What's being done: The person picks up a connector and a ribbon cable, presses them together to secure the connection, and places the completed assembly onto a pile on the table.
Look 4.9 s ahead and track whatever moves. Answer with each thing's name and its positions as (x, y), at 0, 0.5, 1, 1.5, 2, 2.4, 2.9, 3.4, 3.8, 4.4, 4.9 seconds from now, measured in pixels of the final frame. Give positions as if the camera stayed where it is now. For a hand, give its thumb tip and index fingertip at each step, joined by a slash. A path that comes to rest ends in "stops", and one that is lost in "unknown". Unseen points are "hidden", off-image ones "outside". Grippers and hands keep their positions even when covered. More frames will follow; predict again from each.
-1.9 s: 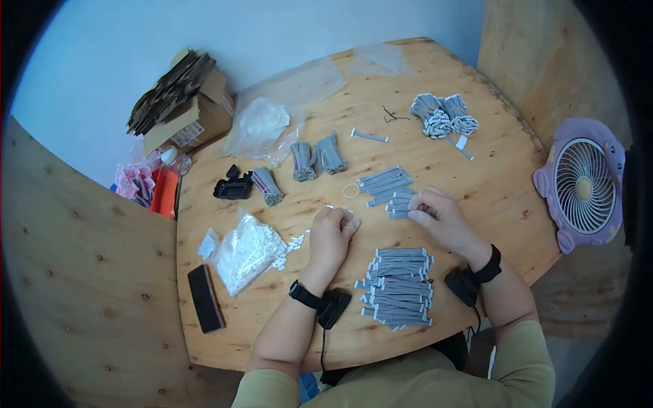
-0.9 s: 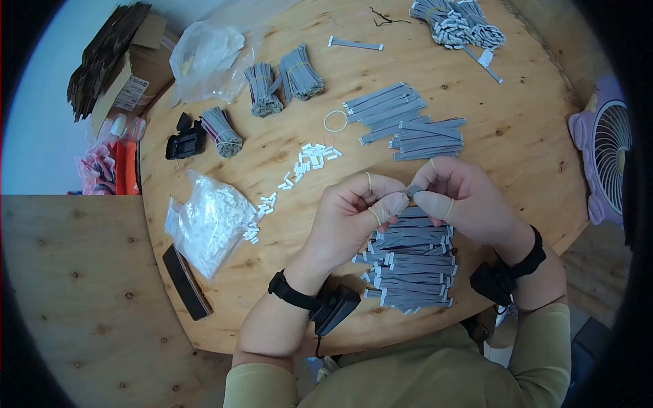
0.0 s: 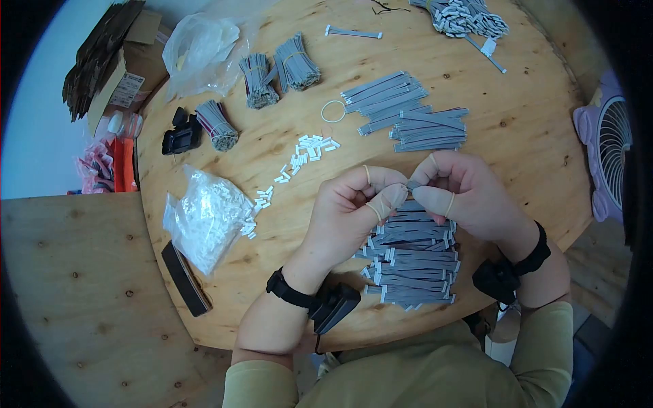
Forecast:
left hand: (400, 193)/(403, 183) (396, 191)/(402, 181) (386, 183)/(398, 170) (389, 188)/(401, 172) (390, 191)/(400, 176) (389, 190)/(400, 174) (389, 189)/(399, 173) (389, 189)/(399, 173) (391, 194)/(400, 173) (397, 198)/(401, 174) (397, 197)/(402, 176)

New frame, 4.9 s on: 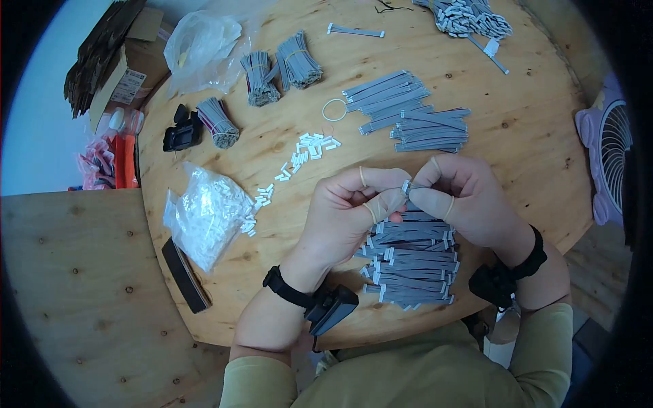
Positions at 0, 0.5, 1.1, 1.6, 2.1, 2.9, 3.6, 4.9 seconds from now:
left hand: (397, 197)/(402, 176) (400, 198)/(402, 178) (396, 191)/(399, 177) (395, 193)/(403, 178) (395, 196)/(404, 178) (396, 196)/(403, 175) (399, 197)/(403, 175) (417, 210)/(417, 202)
right hand: (418, 195)/(418, 198) (416, 198)/(417, 201) (419, 188)/(418, 187) (420, 190)/(422, 194) (421, 190)/(424, 190) (420, 187)/(423, 187) (419, 189)/(420, 189) (436, 161)/(440, 160)

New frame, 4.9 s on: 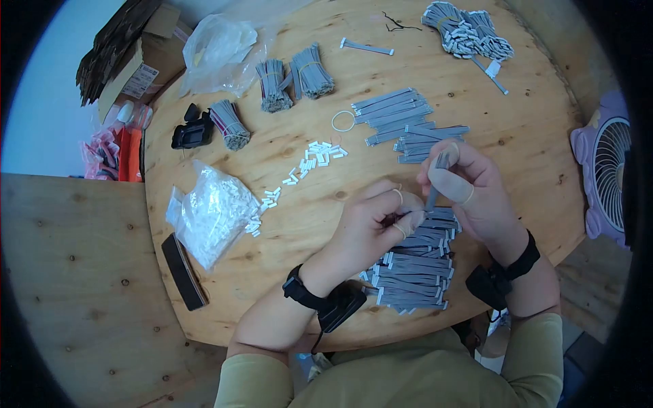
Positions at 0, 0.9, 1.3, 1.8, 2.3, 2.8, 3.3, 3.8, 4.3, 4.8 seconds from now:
grey ribbon cable: (436, 186) (414, 196) (414, 195) (413, 196) (413, 194) (413, 189) (412, 192) (412, 194) (409, 191) (417, 181)
left hand: (416, 216)/(417, 210) (399, 195)/(404, 192) (400, 198)/(404, 191) (401, 199)/(405, 193) (396, 192)/(405, 189) (394, 188)/(402, 189) (395, 190)/(404, 189) (396, 188)/(403, 190) (394, 189)/(402, 191) (329, 161)/(326, 155)
right hand: (436, 172)/(439, 171) (419, 203)/(422, 203) (419, 201)/(419, 203) (418, 203)/(417, 204) (418, 202)/(419, 203) (420, 199)/(422, 198) (418, 200)/(418, 200) (417, 202)/(416, 205) (413, 199)/(412, 199) (419, 185)/(423, 190)

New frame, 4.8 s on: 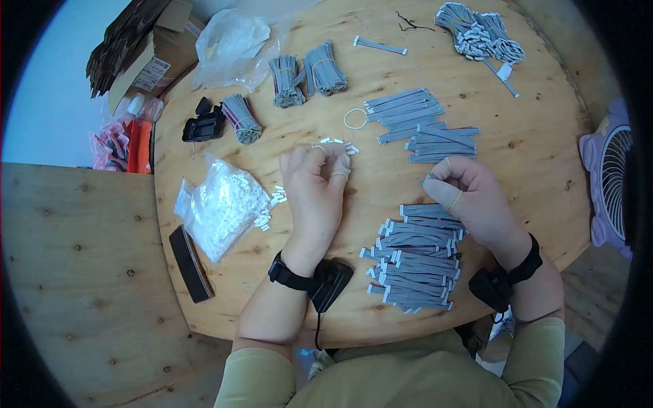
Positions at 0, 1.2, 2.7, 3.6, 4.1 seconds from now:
grey ribbon cable: (428, 181) (423, 195) (424, 201) (425, 197) (425, 194)
left hand: (341, 158)/(338, 151) (401, 190)/(411, 184) (405, 205)/(413, 194) (409, 203)/(415, 190) (408, 200)/(413, 188)
right hand: (429, 185)/(433, 190) (427, 202)/(428, 201) (428, 209)/(431, 209) (428, 205)/(432, 205) (426, 201)/(427, 204)

